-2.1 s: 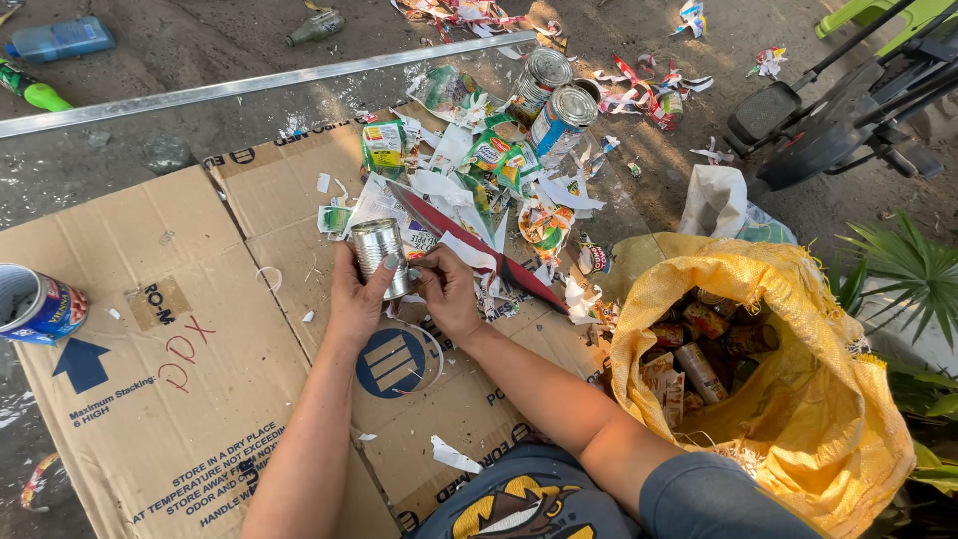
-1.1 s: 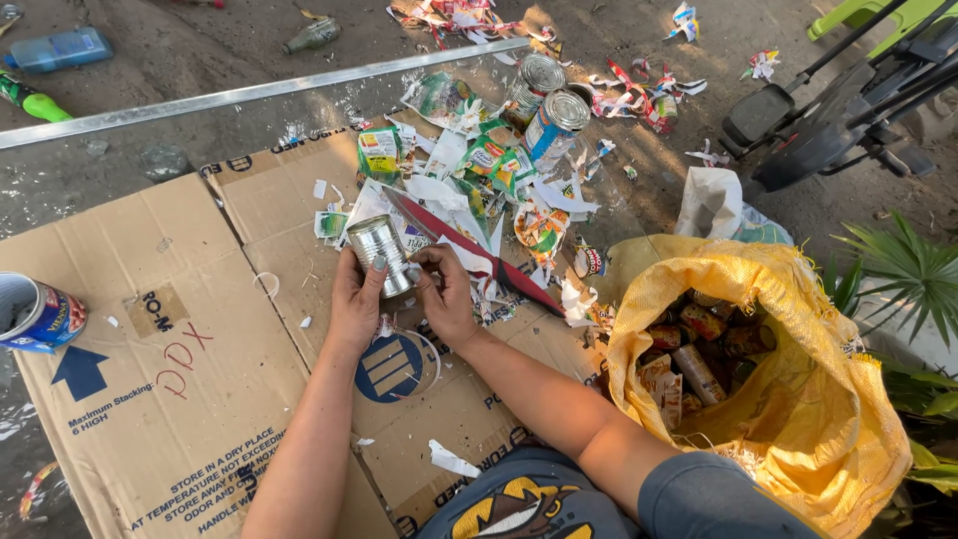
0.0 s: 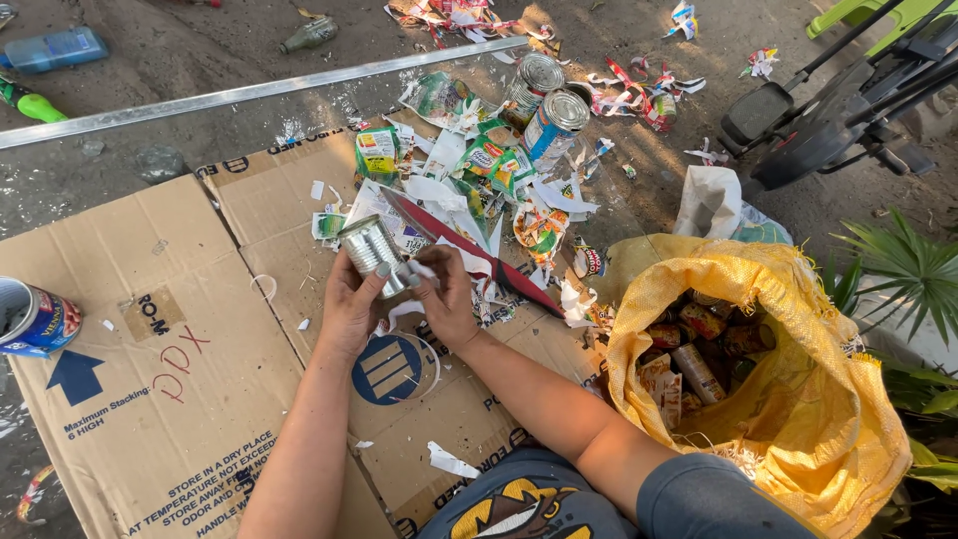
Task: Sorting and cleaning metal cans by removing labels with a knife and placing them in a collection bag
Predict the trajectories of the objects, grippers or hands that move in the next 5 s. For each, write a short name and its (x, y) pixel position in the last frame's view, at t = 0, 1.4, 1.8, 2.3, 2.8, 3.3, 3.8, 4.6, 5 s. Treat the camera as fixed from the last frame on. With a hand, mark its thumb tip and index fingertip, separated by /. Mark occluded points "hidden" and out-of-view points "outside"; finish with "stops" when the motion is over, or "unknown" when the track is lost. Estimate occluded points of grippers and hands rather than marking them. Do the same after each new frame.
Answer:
bare silver tin can: (376, 256) (369, 256) (338, 250) (289, 256) (289, 263) (237, 277) (227, 279) stops
red kitchen knife: (474, 255) (474, 255) (474, 255) (474, 255) (456, 252) (461, 339) (496, 291) (453, 301) (443, 228)
white strip of label paper: (407, 304) (416, 305) (411, 306) (399, 280) (399, 280) (399, 280) hidden hidden hidden
pile of torn paper labels: (449, 193) (449, 193) (449, 193) (449, 193) (449, 193) (449, 193) (451, 203) (450, 199) (463, 177)
left hand: (390, 271)/(373, 242) (380, 267)/(371, 243) (335, 250)/(344, 227) (269, 258)/(298, 239) (262, 266)/(307, 243) (197, 294)/(263, 246) (185, 296)/(249, 247) (181, 296)/(245, 250) (181, 297)/(243, 241)
right hand: (410, 271)/(421, 254) (413, 263)/(420, 231) (436, 239)/(450, 201) (408, 282)/(397, 239) (504, 310)/(498, 269) (540, 374)/(521, 359) (554, 344)/(551, 331) (517, 349)/(504, 326) (472, 293)/(478, 278)

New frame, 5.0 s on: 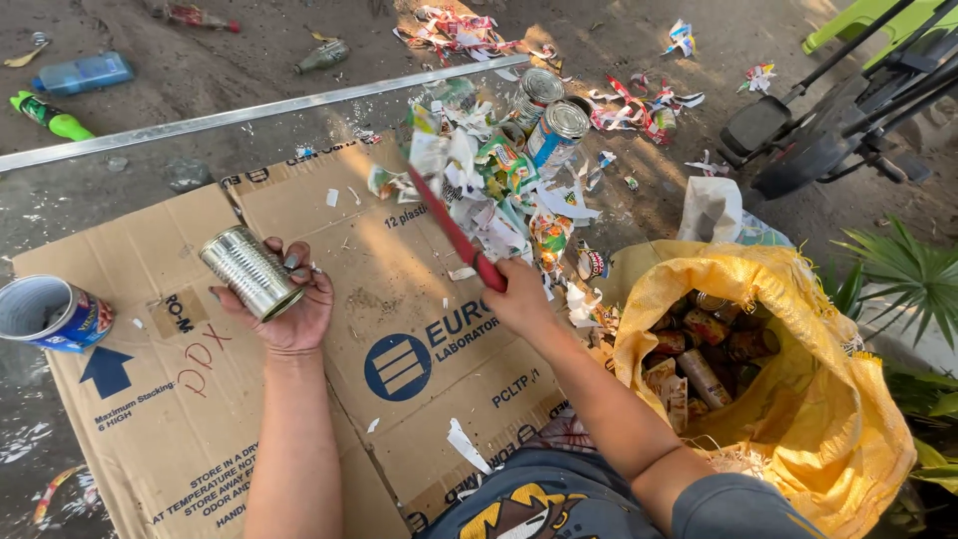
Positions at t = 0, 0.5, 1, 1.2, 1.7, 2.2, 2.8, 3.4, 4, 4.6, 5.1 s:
bare silver tin can: (250, 274) (256, 270) (262, 269) (262, 270) (260, 273) (364, 268) (405, 377) outside hidden hidden hidden
red kitchen knife: (457, 232) (476, 281) (573, 343) (597, 411) (505, 266) (457, 239) (661, 288) stops
pile of torn paper labels: (476, 183) (513, 209) stops
yellow woven sack: (757, 377) (757, 377) (757, 377) (757, 377) (757, 377) (757, 377) (757, 377) (757, 377) (757, 377) (757, 377) (850, 391)
left hand: (214, 292)/(271, 241) (218, 290)/(276, 240) (231, 291)/(284, 242) (231, 292)/(285, 244) (226, 293)/(285, 247) (337, 268)/(367, 245) (404, 410)/(385, 372) outside outside (793, 477)/(780, 454) (752, 297)/(711, 300)
right hand: (485, 294)/(490, 280) (531, 333)/(527, 319) (599, 392)/(601, 373) (615, 427)/(589, 414) (538, 327)/(541, 291) (449, 294)/(453, 250) (431, 381)/(406, 342) outside/(289, 514) outside (830, 464)/(805, 447) (869, 335)/(859, 344)

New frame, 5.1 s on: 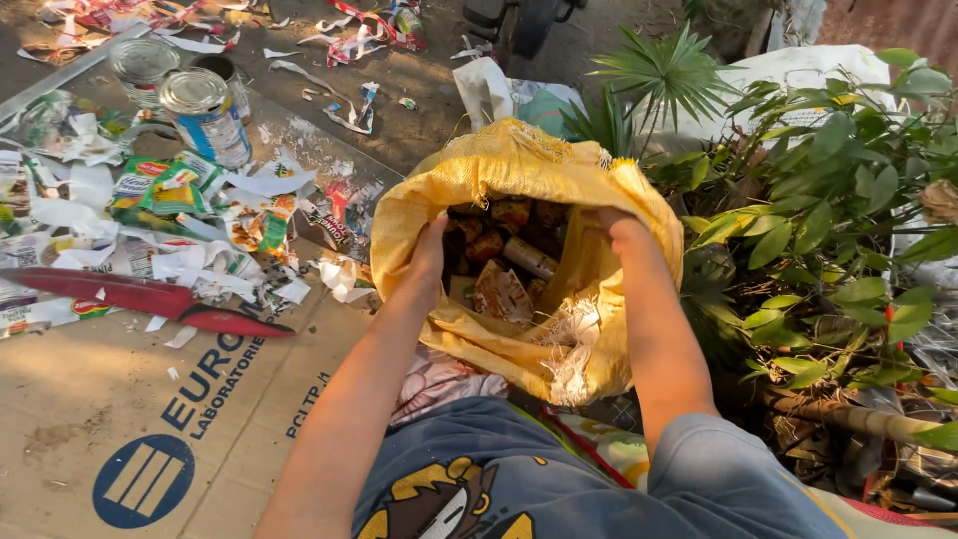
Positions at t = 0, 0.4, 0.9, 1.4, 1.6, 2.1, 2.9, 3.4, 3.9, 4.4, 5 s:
yellow woven sack: (527, 258) (515, 247) (502, 251) (509, 251) (506, 249) (504, 251) (504, 254) (509, 251) (510, 258) (498, 243) (509, 262)
left hand: (443, 203)/(433, 217) (467, 228)/(446, 237) (484, 324)/(464, 299) (476, 333)/(459, 324) (476, 333)/(456, 323) (473, 334)/(458, 324) (475, 335)/(456, 325) (477, 336)/(458, 324) (474, 340)/(444, 313) (434, 314)/(409, 274) (442, 326)/(414, 292)
right hand: (577, 184)/(586, 192) (498, 239)/(513, 234) (464, 277)/(466, 261) (506, 269)/(509, 239) (514, 271)/(520, 239) (503, 237)/(501, 223) (472, 311)/(478, 285) (465, 319)/(475, 285) (430, 303)/(414, 282) (458, 309)/(455, 289) (407, 282)/(401, 272)

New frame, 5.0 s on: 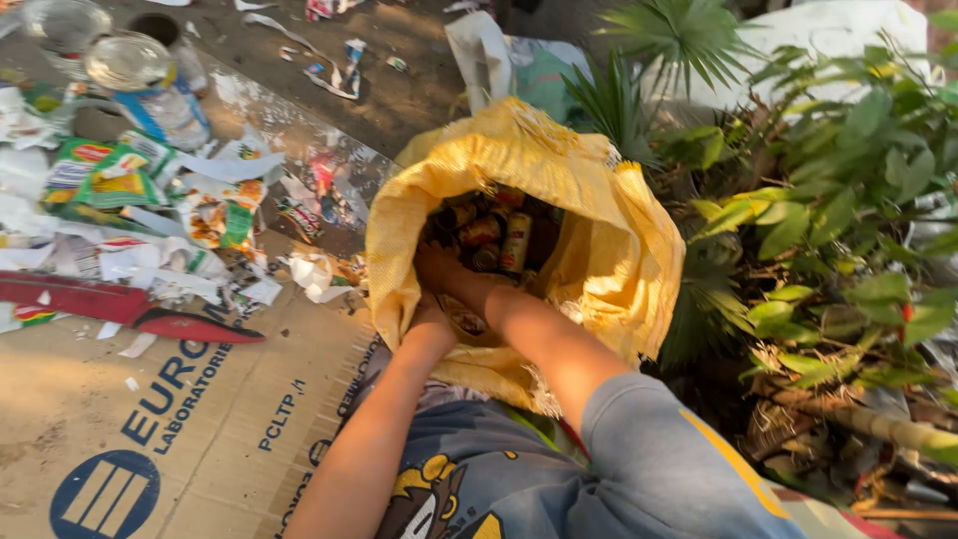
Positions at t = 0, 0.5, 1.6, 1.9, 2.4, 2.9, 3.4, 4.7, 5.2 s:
can with white and yellow label: hidden hidden (472, 259) (498, 303) (224, 333) (28, 349) (35, 341) (35, 365) (20, 363)
yellow woven sack: (524, 255) (553, 262) (555, 284) stops
left hand: (453, 318)/(424, 283) (481, 334)/(448, 299) (470, 356)/(447, 312) (533, 332)/(484, 280) (237, 341)/(230, 313) (43, 360)/(33, 331) (57, 345)/(33, 326) (78, 361)/(42, 333) outside
right hand: (417, 272)/(410, 262) (379, 286)/(374, 264) (460, 271)/(467, 236) (503, 314)/(480, 275) (231, 306)/(208, 237) (60, 392)/(32, 322) (60, 386)/(35, 314) (61, 393)/(14, 339) (77, 364)/(79, 355)

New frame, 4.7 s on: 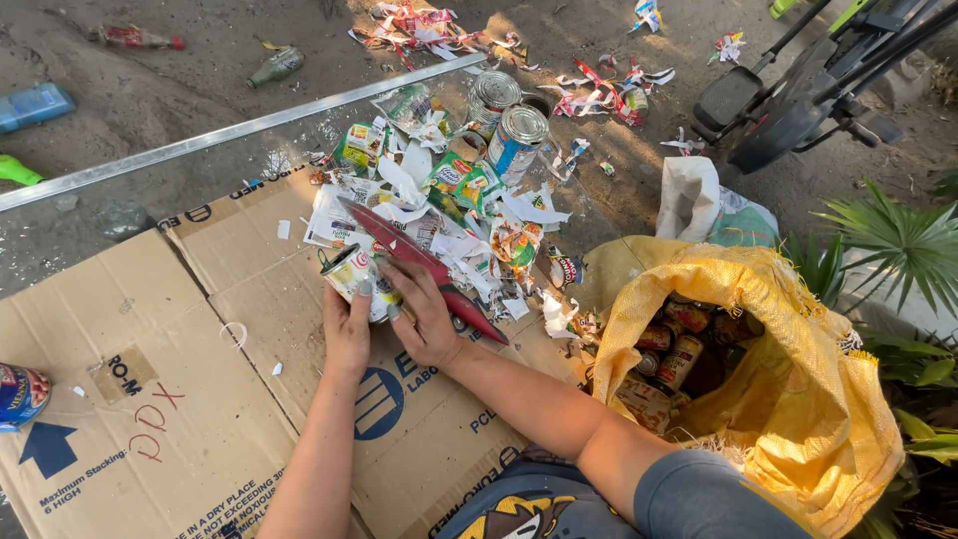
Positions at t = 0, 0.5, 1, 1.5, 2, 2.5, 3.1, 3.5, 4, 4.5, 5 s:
red kitchen knife: (422, 266) (422, 266) (422, 266) (418, 261) (448, 298) (447, 309) (397, 275) (389, 288) (394, 280) (381, 284) (379, 292)
can with white and yellow label: (361, 283) (361, 279) (376, 278) (344, 268) (345, 272) (364, 274) (382, 277) stops
left hand: (370, 291)/(350, 261) (362, 264)/(334, 256) (361, 277)/(350, 249) (324, 269)/(339, 255) (328, 271)/(346, 258) (340, 268)/(366, 262) (356, 261)/(378, 262) stops
right hand: (392, 311)/(379, 262) (393, 294)/(394, 289) (398, 281)/(392, 250) (459, 317)/(454, 265) (504, 357)/(455, 288) (464, 335)/(452, 343) (445, 311)/(442, 303) (435, 306)/(431, 298) (427, 306)/(431, 304) (428, 305)/(425, 298) (437, 309)/(427, 300)

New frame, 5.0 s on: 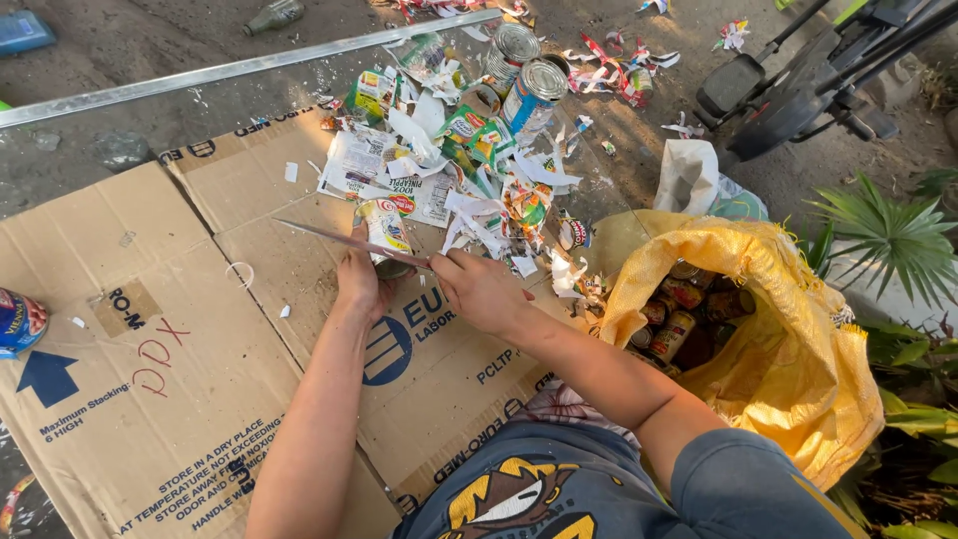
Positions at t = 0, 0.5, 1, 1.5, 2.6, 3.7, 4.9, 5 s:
red kitchen knife: (386, 252) (381, 250) (411, 208) (436, 214) (446, 220) stops
left hand: (358, 223)/(378, 231) (360, 221)/(383, 235) (360, 222)/(381, 234) (365, 221)/(371, 205) (390, 230)/(376, 213) (389, 239)/(368, 211) (389, 251)/(371, 226) (390, 249)/(371, 223)
right hand: (444, 272)/(434, 263) (442, 270)/(429, 257) (443, 254)/(439, 250) (442, 230)/(436, 210) (411, 232)/(410, 236) (401, 250)/(402, 236) (398, 257)/(412, 237) (404, 256)/(410, 247)

